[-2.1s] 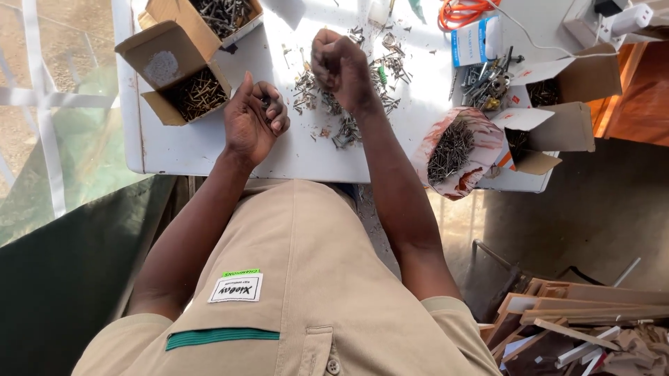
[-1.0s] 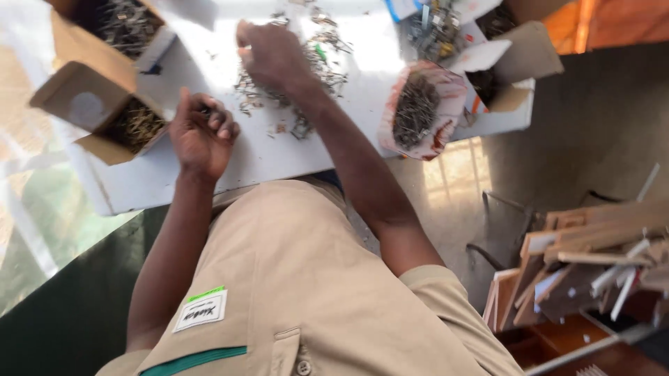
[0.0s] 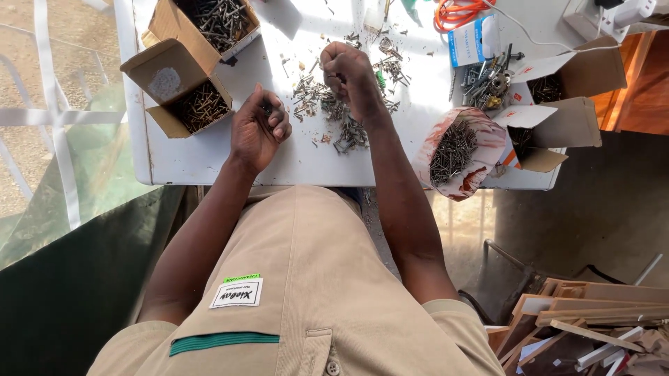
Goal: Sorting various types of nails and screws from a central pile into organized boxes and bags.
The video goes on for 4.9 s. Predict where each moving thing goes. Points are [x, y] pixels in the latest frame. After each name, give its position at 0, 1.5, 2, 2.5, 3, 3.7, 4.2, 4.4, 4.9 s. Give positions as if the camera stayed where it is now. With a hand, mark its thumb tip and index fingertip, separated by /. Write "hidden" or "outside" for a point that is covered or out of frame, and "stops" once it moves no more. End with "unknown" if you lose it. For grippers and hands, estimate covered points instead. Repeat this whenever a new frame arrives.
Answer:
handful of small dark screws: [266, 110] [273, 107] [282, 117] [278, 120] [288, 117] stops
left hand: [260, 85]/[276, 105] [269, 85]/[283, 101] [281, 93]/[292, 100] [281, 97]/[291, 97] [289, 95]/[302, 98] [286, 97]/[299, 101] [286, 98]/[299, 103] stops
right hand: [327, 65]/[328, 69] [489, 114]/[475, 128] [448, 103]/[453, 109] [380, 68]/[386, 65] [383, 84]/[383, 82] [404, 83]/[401, 65] [411, 77]/[405, 76] [410, 75]/[403, 75] [457, 79]/[460, 74]

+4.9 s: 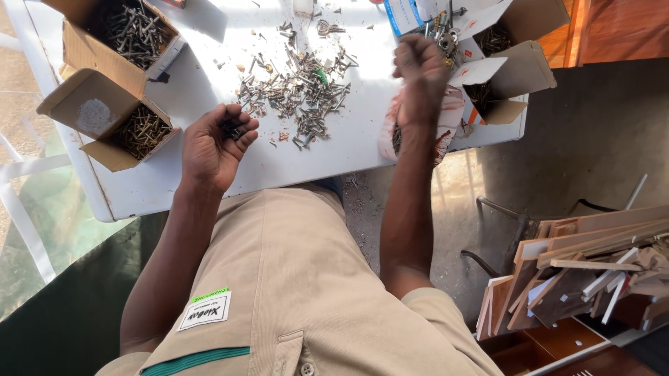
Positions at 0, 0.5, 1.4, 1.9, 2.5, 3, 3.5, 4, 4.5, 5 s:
handful of small dark screws: [231, 127] [237, 130] [241, 128] [254, 129] [243, 134] [243, 136] [247, 138] [253, 141] stops
left hand: [223, 107]/[237, 110] [231, 107]/[245, 112] [196, 96]/[252, 91] [232, 102]/[263, 106] [225, 109]/[250, 115] [224, 109]/[254, 112] [238, 113]/[260, 118] [246, 119]/[266, 123] stops
right hand: [398, 50]/[400, 45] [457, 49]/[460, 44] [374, 36]/[363, 34] [296, 115]/[291, 106] [306, 126]/[300, 126] [296, 141]/[295, 143] [310, 142]/[312, 134] [289, 147]/[290, 141] [302, 125]/[297, 121] [298, 124]/[296, 120]

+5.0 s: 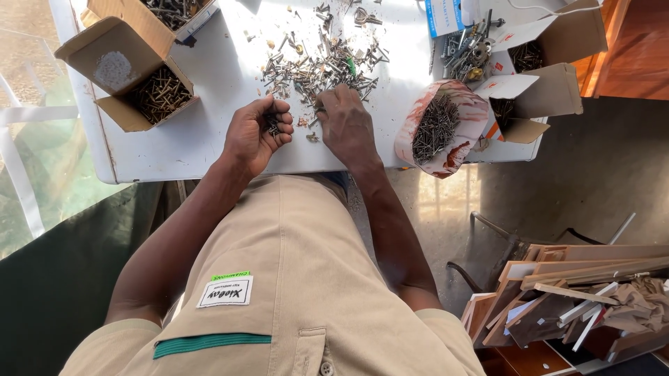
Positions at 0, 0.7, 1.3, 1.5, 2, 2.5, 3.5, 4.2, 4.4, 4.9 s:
handful of small dark screws: [272, 123] [282, 130] [279, 134] [268, 129] [245, 125] [266, 125] [313, 119] [297, 117] [297, 120] [292, 120]
left hand: [269, 97]/[287, 107] [277, 106]/[298, 113] [270, 105]/[286, 117] [260, 97]/[278, 107] [244, 99]/[263, 91] [258, 100]/[283, 96] [297, 92]/[327, 93] [288, 95]/[315, 89] [277, 87]/[313, 87] [273, 87]/[309, 85]
right hand: [320, 112]/[319, 108] [332, 110]/[331, 109] [366, 133]/[369, 127] [361, 125]/[364, 119] [341, 112]/[350, 113] [337, 108]/[344, 101] [333, 113]/[331, 111] [343, 88]/[348, 85] [314, 99]/[321, 99] [304, 117]/[311, 114]

